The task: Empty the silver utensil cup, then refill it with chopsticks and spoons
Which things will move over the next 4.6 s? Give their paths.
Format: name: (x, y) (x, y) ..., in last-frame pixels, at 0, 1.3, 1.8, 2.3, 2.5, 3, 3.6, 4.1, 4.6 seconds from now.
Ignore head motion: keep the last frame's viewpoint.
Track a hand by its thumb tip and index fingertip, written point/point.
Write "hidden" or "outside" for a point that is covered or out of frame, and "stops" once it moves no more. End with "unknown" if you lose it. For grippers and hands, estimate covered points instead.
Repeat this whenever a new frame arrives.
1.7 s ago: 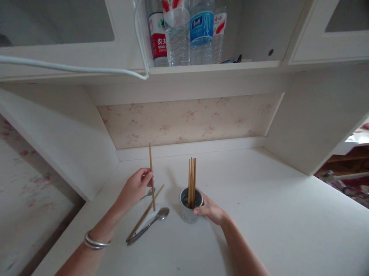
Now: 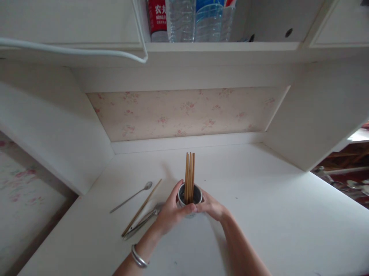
wooden chopstick: (142, 207) (135, 211) (133, 204) (134, 191) (178, 163) (197, 182) (194, 179) hidden hidden
steel tablespoon: (144, 222) (144, 222) (144, 222) (144, 222) (144, 222) (144, 222) (144, 222) (144, 222) (156, 210)
left hand: (193, 206)/(183, 181) (192, 212)/(184, 185) (191, 213)/(185, 185) (185, 207)/(186, 187) (188, 213)/(186, 186) (191, 211)/(186, 186) (192, 212)/(188, 186) (187, 209)/(185, 183) (158, 210)/(159, 210)
right hand: (193, 210)/(183, 187) (150, 194)/(150, 195) (148, 192)/(148, 195) (146, 178)/(144, 178) (180, 166)/(180, 162) (198, 173)/(200, 170) (194, 185)/(193, 177) (183, 216)/(188, 190) (184, 217)/(190, 191)

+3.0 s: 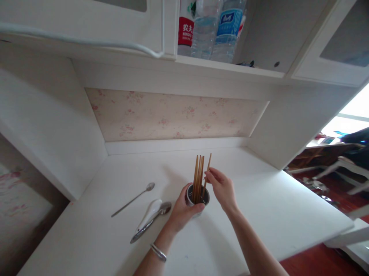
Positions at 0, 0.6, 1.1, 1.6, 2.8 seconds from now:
steel tablespoon: (152, 222) (152, 222) (152, 222) (162, 210) (187, 180)
left hand: (204, 206)/(194, 184) (205, 206)/(196, 184) (201, 204)/(192, 181) (171, 208)/(170, 209) (194, 181)/(193, 183)
right hand: (207, 172)/(206, 169) (203, 182)/(200, 176) (195, 211)/(196, 188) stops

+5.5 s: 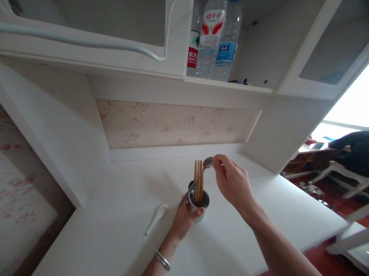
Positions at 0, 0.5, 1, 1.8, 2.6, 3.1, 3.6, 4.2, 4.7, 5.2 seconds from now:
silver utensil cup: (198, 204) (200, 204) (200, 202) (202, 204) (202, 203) (204, 204) (206, 202) (224, 179) stops
steel tablespoon: (192, 187) (192, 187) (192, 187) (192, 187) (192, 187) (192, 187) (201, 184) (224, 166) stops
long thin steel spoon: (197, 180) (209, 189) (205, 189) (205, 189) (205, 189) (205, 189) (214, 187) (234, 170) stops
white ceramic spoon: (156, 219) (156, 219) (156, 219) (161, 213) (196, 181) (201, 198) (205, 194) (226, 173) stops
bunch of wooden chopsticks: (198, 182) (198, 182) (198, 182) (198, 182) (198, 182) (198, 182) (211, 174) (231, 160) stops
left hand: (204, 208)/(198, 191) (206, 209)/(200, 191) (207, 207)/(200, 190) (165, 217)/(165, 206) (201, 177)/(198, 177) (201, 192)/(199, 188) (178, 197)/(170, 207) (177, 200)/(171, 209) stops
right hand: (216, 161)/(213, 163) (220, 176)/(216, 179) (209, 201)/(203, 186) (199, 216)/(200, 192) (199, 215)/(200, 189) (200, 217)/(200, 190) (203, 207)/(205, 189) (219, 179)/(225, 173) (218, 181)/(223, 174) (220, 183)/(227, 172)

